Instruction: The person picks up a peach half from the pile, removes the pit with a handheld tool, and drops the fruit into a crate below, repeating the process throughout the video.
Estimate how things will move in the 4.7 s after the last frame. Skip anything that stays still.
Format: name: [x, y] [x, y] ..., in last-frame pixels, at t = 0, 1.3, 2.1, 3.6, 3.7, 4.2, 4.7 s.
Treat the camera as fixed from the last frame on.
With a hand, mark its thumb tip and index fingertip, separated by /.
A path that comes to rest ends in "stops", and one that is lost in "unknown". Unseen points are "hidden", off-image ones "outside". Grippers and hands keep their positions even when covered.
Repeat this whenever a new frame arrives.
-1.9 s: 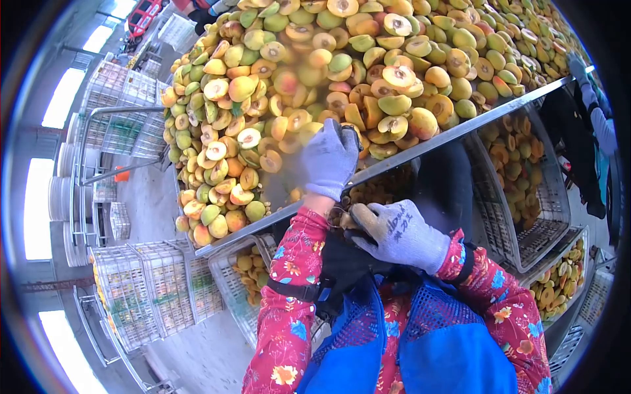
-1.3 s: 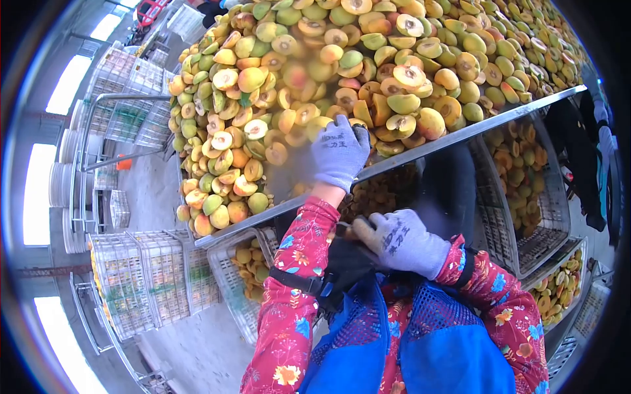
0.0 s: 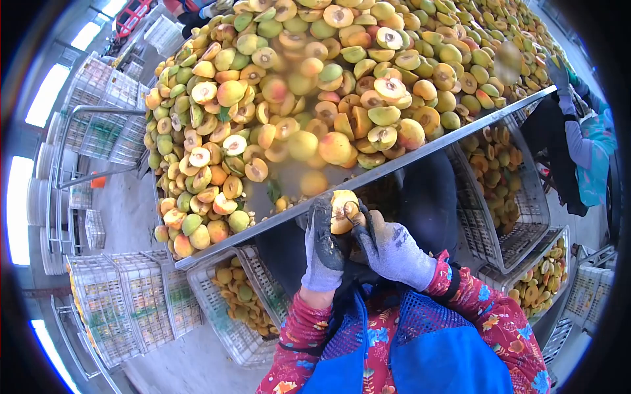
wooden-handled pitting tool: [359, 220] [377, 242] [371, 218] [366, 256] [362, 259] [364, 243] [376, 227]
peach half: [342, 210] [311, 228] hidden hidden hidden hidden hidden
peach half: [314, 183] [314, 183] [304, 181] [345, 233] [343, 234] [273, 245] hidden
left hand: [356, 219]/[336, 196] [320, 237]/[295, 218] [299, 188]/[300, 174] [346, 240]/[342, 222] [337, 238]/[340, 222] [268, 249]/[268, 244] [309, 159]/[296, 130]
right hand: [360, 235]/[365, 224] [377, 230]/[378, 256] [372, 222]/[373, 236] [361, 243]/[366, 265] [359, 246]/[363, 270] [365, 233]/[366, 257] [379, 231]/[376, 247]

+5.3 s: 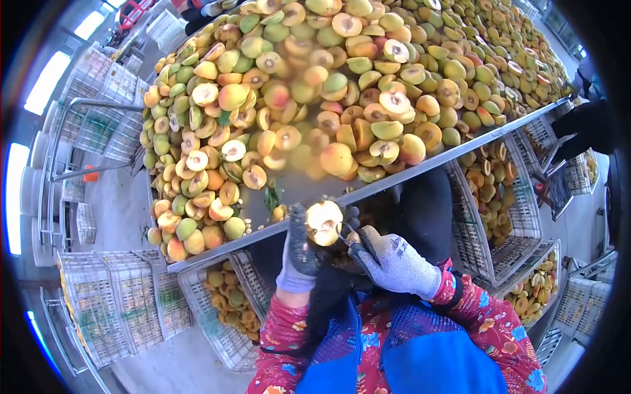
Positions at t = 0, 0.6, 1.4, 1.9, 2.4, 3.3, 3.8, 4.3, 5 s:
wooden-handled pitting tool: [353, 239] [359, 268] [376, 274] [362, 258] [375, 228] [357, 268] [359, 257] [360, 246] [339, 258]
peach half: [323, 222] [338, 240] [363, 251] hidden hidden hidden hidden hidden hidden
peach half: [336, 159] [336, 159] [336, 159] [336, 159] [321, 188] [334, 241] [228, 280] hidden hidden
peach half: [254, 176] [254, 176] [254, 176] [254, 176] [254, 176] [254, 176] [254, 176] [270, 184] [323, 247]
left hand: [289, 207]/[325, 198] [318, 234]/[334, 223] [357, 254]/[356, 236] [253, 245]/[230, 236] [302, 178]/[324, 179] [336, 251]/[320, 228] [239, 267]/[223, 262] [272, 184]/[256, 172] [311, 249]/[303, 231]
right hand: [356, 251]/[361, 242] [354, 255]/[359, 279] [370, 263]/[373, 281] [364, 244]/[364, 265] [375, 238]/[374, 241] [353, 253]/[353, 278] [359, 250]/[353, 265] [361, 250]/[360, 260] [339, 272]/[350, 262]

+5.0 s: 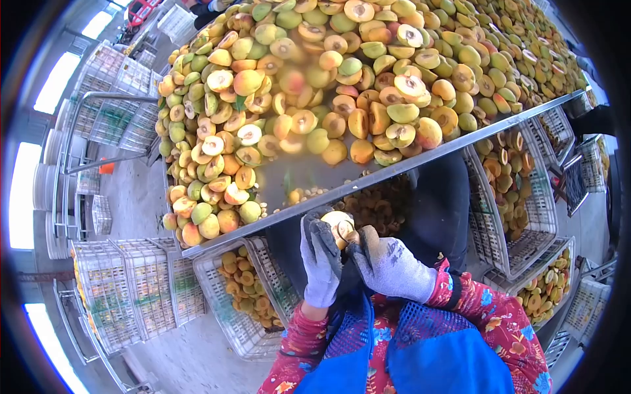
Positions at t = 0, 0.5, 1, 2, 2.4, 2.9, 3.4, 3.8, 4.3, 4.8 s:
wooden-handled pitting tool: [354, 239] [378, 255] [371, 261] [365, 220] [360, 235] [375, 254] [378, 259] [388, 237] [396, 225] [370, 229]
peach half: [338, 229] [355, 233] [336, 235] hidden hidden hidden hidden hidden hidden hidden
peach half: [292, 142] [292, 142] [292, 142] [315, 192] [344, 223] [355, 229] [365, 236] [241, 258] hidden hidden
peach half: [317, 141] [317, 141] [317, 141] [317, 141] [317, 141] [317, 141] [317, 141] [317, 141] [320, 142] [354, 218]
left hand: [326, 229]/[318, 212] [363, 235]/[348, 213] [338, 238]/[328, 224] [309, 192]/[309, 183] [331, 221]/[332, 208] [340, 230]/[340, 217] [374, 250]/[359, 221] [255, 252]/[239, 248] [322, 141]/[314, 141] [326, 208]/[347, 204]
right hand: [354, 254]/[365, 243] [373, 238]/[375, 268] [372, 244]/[370, 269] [366, 231]/[370, 230] [361, 249]/[368, 238] [373, 238]/[372, 267] [375, 244]/[380, 265] [390, 224]/[376, 243] [398, 226]/[389, 239] [371, 245]/[381, 233]

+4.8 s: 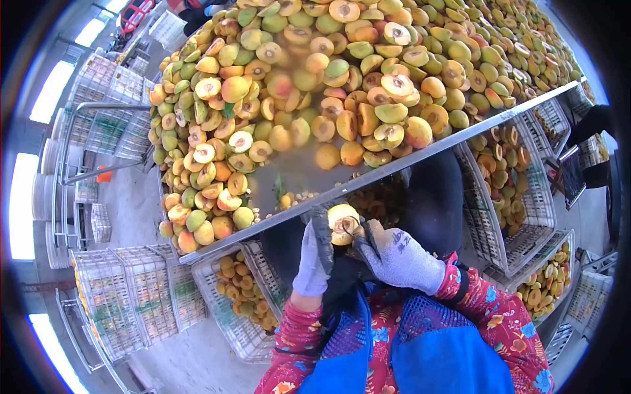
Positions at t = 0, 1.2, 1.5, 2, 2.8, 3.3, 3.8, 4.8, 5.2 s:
wooden-handled pitting tool: [359, 233] [368, 263] [376, 261] [379, 239] [365, 222] [363, 249] [376, 252] [382, 230] [388, 221]
peach half: [342, 223] [355, 235] [359, 240] hidden hidden hidden hidden hidden hidden
peach half: [327, 156] [327, 156] [327, 156] [327, 156] [337, 209] [351, 227] [310, 235] hidden hidden
green leaf sprig: [279, 186] [279, 186] [279, 186] [279, 186] [279, 186] [279, 186] [279, 186] [320, 206] [341, 216]
left hand: [314, 213]/[336, 208] [341, 233]/[348, 222] [347, 236]/[358, 224] [259, 248]/[246, 244] [310, 204]/[321, 191] [330, 220]/[349, 213] [301, 229]/[301, 222] [323, 194]/[323, 186] [337, 233]/[339, 220]
right hand: [360, 249]/[370, 237] [366, 249]/[368, 273] [375, 247]/[379, 269] [378, 225]/[371, 243] [367, 235]/[372, 232] [361, 245]/[366, 264] [380, 236]/[379, 264] [387, 230]/[381, 245] [389, 223]/[383, 234]

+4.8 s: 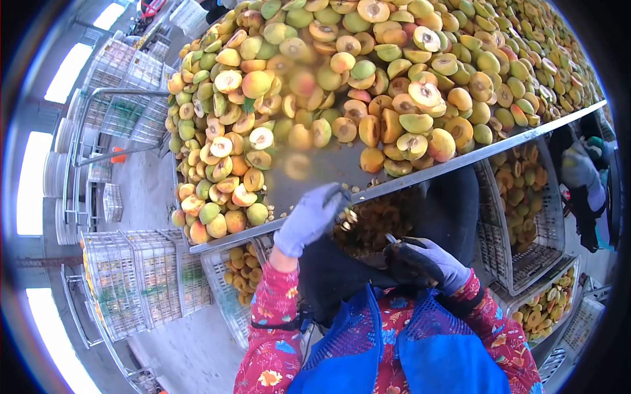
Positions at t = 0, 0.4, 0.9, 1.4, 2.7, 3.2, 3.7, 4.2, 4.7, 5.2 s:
wooden-handled pitting tool: [395, 243] [402, 234] [402, 210] [402, 214] [376, 280] [388, 247] [379, 245] [360, 251] [365, 258] [376, 260]
peach half: [298, 165] [298, 165] [337, 180] [360, 227] [363, 250] hidden hidden hidden hidden hidden
peach half: [259, 160] [259, 160] [259, 160] [259, 160] [259, 160] [259, 160] [291, 171] [344, 244] [356, 247] [367, 249]
green leaf sprig: [337, 213] [357, 225] [361, 196] [357, 212] hidden hidden hidden hidden hidden hidden
left hand: [340, 201]/[341, 193] [351, 244]/[354, 230] [341, 183]/[330, 171] [360, 231]/[357, 210] [364, 251]/[360, 233] [252, 255]/[236, 250] [298, 175]/[280, 160] [317, 231]/[345, 224] [345, 249]/[348, 233] [356, 248]/[360, 238]
right hand: [401, 245]/[393, 258] [403, 236]/[396, 246] [385, 229]/[397, 217] [380, 231]/[398, 211] [376, 263]/[373, 291] [391, 241]/[390, 263] [379, 247]/[379, 260] [358, 264]/[371, 256] [364, 270]/[369, 272] [369, 268]/[372, 279]

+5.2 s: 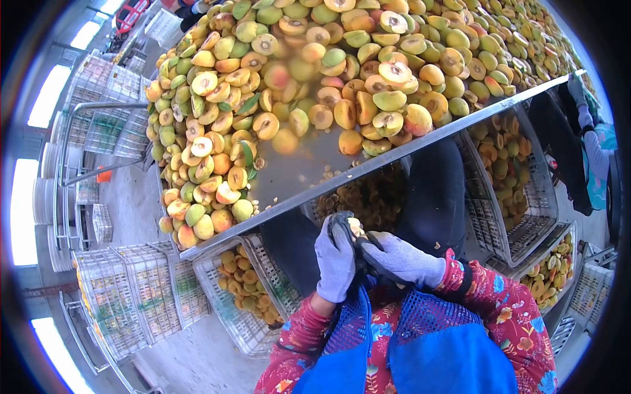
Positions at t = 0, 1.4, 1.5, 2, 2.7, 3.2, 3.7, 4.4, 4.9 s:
wooden-handled pitting tool: [365, 237] [371, 230] [373, 230] [369, 209] [359, 233] [368, 232] stops
peach half: [265, 125] [265, 125] [265, 125] [295, 152] [349, 218] [361, 221] [367, 217] [358, 221] [361, 219]
left hand: [343, 226]/[346, 217] [229, 229]/[210, 225] [234, 179]/[219, 172] [296, 150]/[284, 137] [331, 209]/[343, 203] [341, 206]/[354, 205] [348, 209]/[357, 203] [345, 216]/[351, 201] [346, 221]/[349, 201]
right hand: [359, 246]/[364, 258] [377, 218]/[362, 228] [377, 218]/[363, 229] [370, 217]/[372, 216] [357, 249]/[366, 241] [366, 242]/[373, 240] [371, 237]/[375, 243] [379, 250]/[382, 242] [371, 242]/[374, 243]

